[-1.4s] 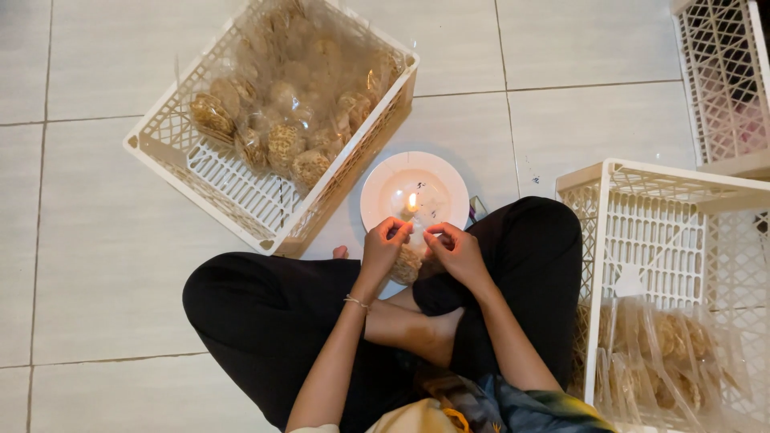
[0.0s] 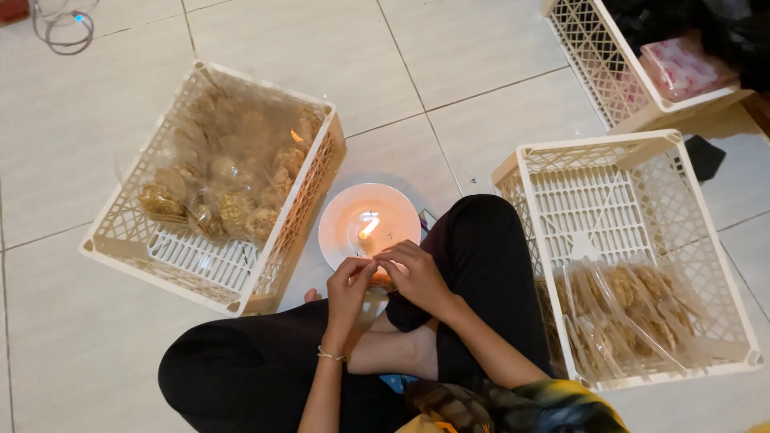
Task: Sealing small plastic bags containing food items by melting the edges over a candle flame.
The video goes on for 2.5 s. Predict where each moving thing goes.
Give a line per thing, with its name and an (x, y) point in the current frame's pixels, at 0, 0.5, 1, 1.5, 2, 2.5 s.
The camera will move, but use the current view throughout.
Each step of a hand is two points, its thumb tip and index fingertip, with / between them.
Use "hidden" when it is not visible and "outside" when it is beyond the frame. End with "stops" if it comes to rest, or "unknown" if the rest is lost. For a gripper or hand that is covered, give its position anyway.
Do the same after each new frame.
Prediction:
small clear plastic bag of crackers: (381, 277) (393, 279) (554, 227) (699, 269) (650, 283) (645, 279)
left hand: (377, 265)/(378, 268) (379, 266)/(384, 266) (343, 260)/(350, 252) (310, 261)/(314, 254) stops
right hand: (380, 261)/(377, 259) (414, 278)/(398, 272) (596, 236)/(587, 223) (729, 287)/(727, 268) (658, 289)/(656, 280) (651, 286)/(655, 281)

